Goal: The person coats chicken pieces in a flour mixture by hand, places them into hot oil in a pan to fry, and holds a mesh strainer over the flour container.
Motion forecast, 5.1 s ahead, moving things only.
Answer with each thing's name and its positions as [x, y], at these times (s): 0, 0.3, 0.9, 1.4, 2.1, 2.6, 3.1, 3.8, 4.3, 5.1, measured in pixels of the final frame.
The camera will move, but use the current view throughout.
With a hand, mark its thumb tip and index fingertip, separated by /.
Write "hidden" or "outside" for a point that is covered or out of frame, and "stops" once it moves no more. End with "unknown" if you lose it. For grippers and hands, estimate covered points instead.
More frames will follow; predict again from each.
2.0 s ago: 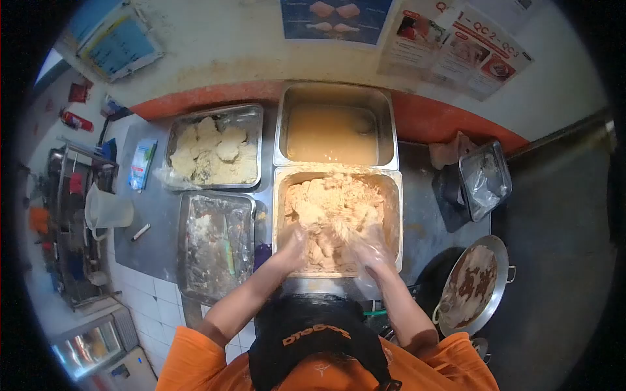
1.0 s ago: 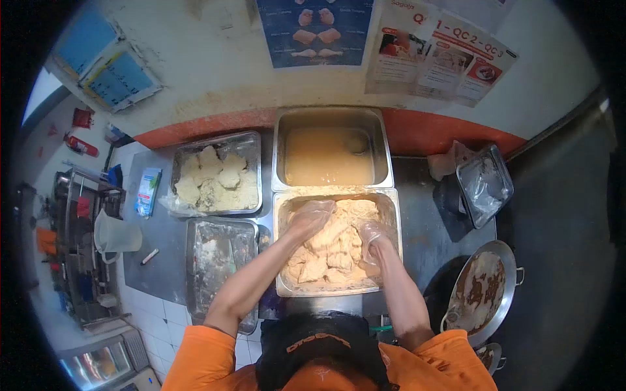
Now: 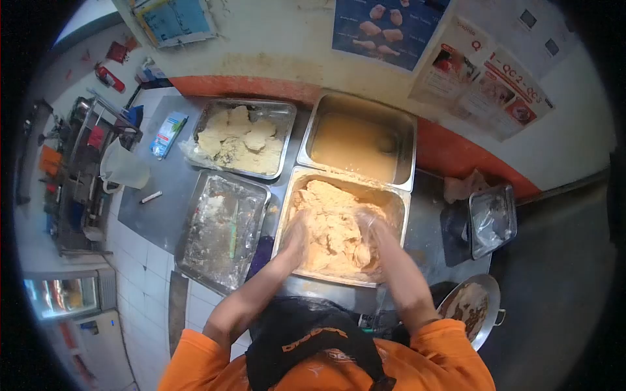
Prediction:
left hand: [301, 214]/[312, 212] [304, 212]/[320, 211] [316, 214]/[328, 217] [300, 217]/[312, 216] [309, 210]/[318, 211] [294, 211]/[315, 209] [315, 204]/[324, 206] [309, 210]/[319, 214] [322, 216]/[331, 219] [310, 186]/[317, 185]
right hand: [347, 212]/[351, 211] [339, 221]/[353, 215] [337, 216]/[350, 203] [369, 230]/[376, 227] [363, 224]/[371, 217] [337, 223]/[357, 212] [339, 224]/[345, 214] [342, 243]/[359, 236] [348, 251]/[360, 245] [368, 217]/[375, 218]

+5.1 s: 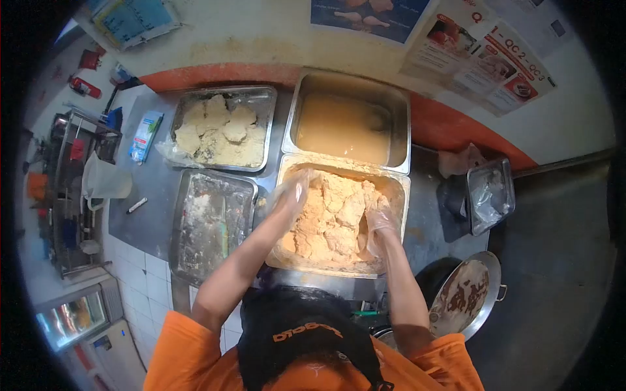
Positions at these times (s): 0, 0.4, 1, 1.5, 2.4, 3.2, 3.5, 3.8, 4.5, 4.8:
mesh strainer with long handle: hidden hidden hidden hidden hidden [392, 363] [392, 363] [392, 363] [388, 348] [405, 359]
left hand: [298, 178]/[307, 175] [320, 190]/[319, 195] [301, 204]/[315, 205] [301, 206]/[311, 209] [288, 211]/[306, 205] [329, 256]/[347, 230] [307, 243]/[330, 222] [310, 244]/[317, 219] [301, 210]/[303, 201] [310, 227]/[310, 211]
right hand: [364, 204]/[371, 203] [334, 213]/[350, 196] [357, 198]/[363, 194] [332, 220]/[348, 219] [337, 243]/[346, 214] [326, 220]/[351, 207] [379, 214]/[394, 204] [408, 317]/[414, 310] [331, 365]/[331, 362] [346, 382]/[344, 380]

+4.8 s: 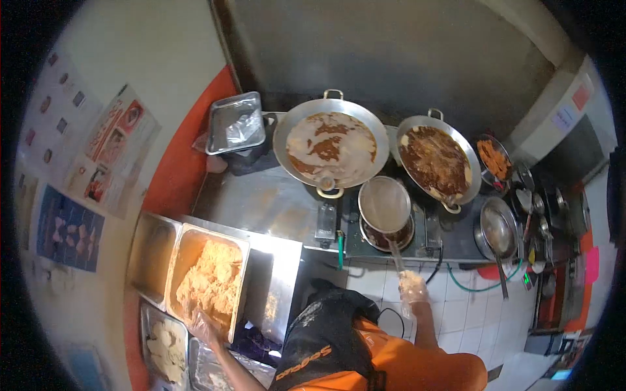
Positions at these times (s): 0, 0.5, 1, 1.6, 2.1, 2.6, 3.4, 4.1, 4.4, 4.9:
mesh strainer with long handle: [384, 206] [388, 203] [381, 137] [336, 140] [304, 144] [304, 141] [398, 169] [400, 224] [403, 224] [387, 217]
right hand: [405, 274]/[403, 276] [433, 254]/[435, 251] [417, 194]/[419, 192] [362, 179]/[365, 179] [351, 182]/[355, 183] [349, 182]/[352, 184] [417, 257]/[420, 255] [415, 297]/[417, 294] [409, 287]/[415, 282] [341, 255]/[340, 254]

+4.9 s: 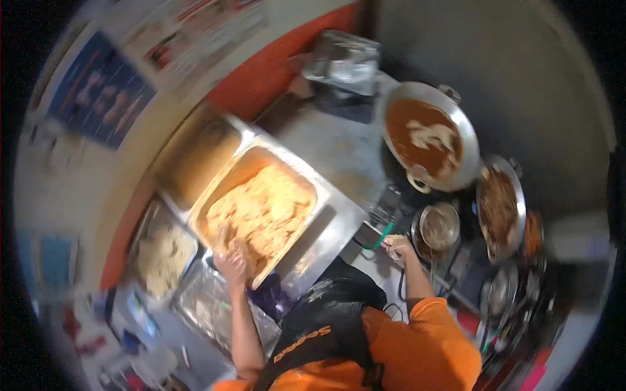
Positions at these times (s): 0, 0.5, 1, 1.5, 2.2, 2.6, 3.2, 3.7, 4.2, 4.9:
flour-coated chicken piece: hidden hidden [243, 229] [241, 242] [216, 261] [206, 252] [383, 125] [406, 133] hidden hidden
flour-coated chicken piece: hidden hidden hidden hidden [255, 209] [253, 189] [412, 128] [441, 117] hidden hidden
flour-coated chicken piece: hidden hidden hidden hidden hidden hidden hidden hidden [229, 201] [195, 223]
flour-coated chicken piece: hidden hidden hidden hidden hidden hidden hidden hidden [266, 188] [244, 209]
left hand: [240, 241]/[229, 234] [203, 246]/[182, 234] [248, 239]/[246, 223] [249, 247]/[250, 234] [227, 262]/[214, 251] [215, 253]/[205, 243] [392, 128]/[386, 117] [412, 133]/[410, 130] [234, 206]/[237, 194] [200, 229]/[195, 212]
right hand: [387, 241]/[387, 240] [371, 220]/[369, 227] [370, 220]/[367, 224] [319, 208]/[320, 191] [267, 225]/[244, 195] [255, 199]/[248, 181] [407, 134]/[407, 123] [436, 113]/[434, 109] [280, 196]/[275, 188] [249, 220]/[237, 195]

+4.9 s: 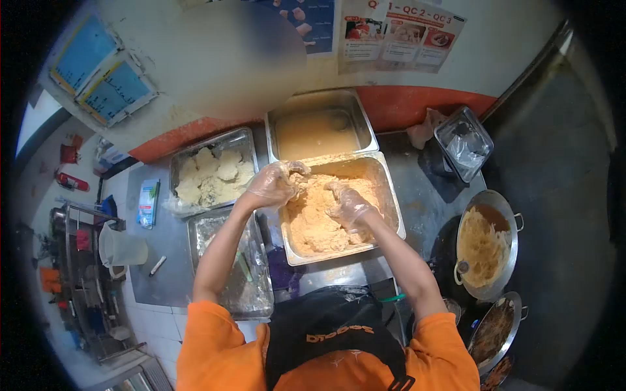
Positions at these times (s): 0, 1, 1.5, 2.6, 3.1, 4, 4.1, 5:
flour-coated chicken piece: [296, 179] [319, 179] [462, 212] hidden hidden hidden hidden hidden
flour-coated chicken piece: [332, 198] [360, 192] [487, 229] hidden hidden hidden hidden hidden
flour-coated chicken piece: hidden hidden hidden hidden hidden [289, 181] [297, 179] [481, 209]
flour-coated chicken piece: hidden hidden hidden hidden [334, 192] [341, 183] [349, 176] [497, 234]
left hand: [297, 187]/[304, 171] [318, 193]/[320, 177] [459, 220]/[467, 208] [325, 204]/[333, 197] [298, 203]/[298, 193] [285, 186]/[284, 170] [290, 187]/[287, 175] [480, 208]/[478, 203]
right hand: [330, 210]/[333, 183] [357, 201]/[360, 186] [485, 228]/[487, 220] [375, 210]/[372, 203] [329, 190]/[338, 181] [338, 195]/[344, 184] [346, 188]/[351, 177] [493, 232]/[495, 229]

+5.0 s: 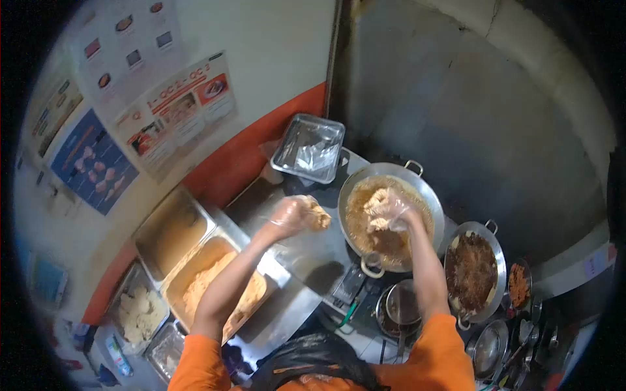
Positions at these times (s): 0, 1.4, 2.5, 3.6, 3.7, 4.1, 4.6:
flour-coated chicken piece: hidden hidden [209, 273] [203, 269] [206, 272] [205, 289] [211, 270]
left hand: [313, 216]/[311, 211] [202, 319]/[198, 315] [184, 310]/[185, 298] [175, 292]/[173, 292] [180, 294]/[177, 294] [188, 289]/[184, 282] [168, 291]/[164, 287]
right hand: [371, 211]/[374, 206] [237, 284]/[231, 273] [214, 288]/[207, 276] [208, 280]/[207, 268] [213, 280]/[212, 270] [207, 298]/[205, 289] [206, 276]/[208, 273]

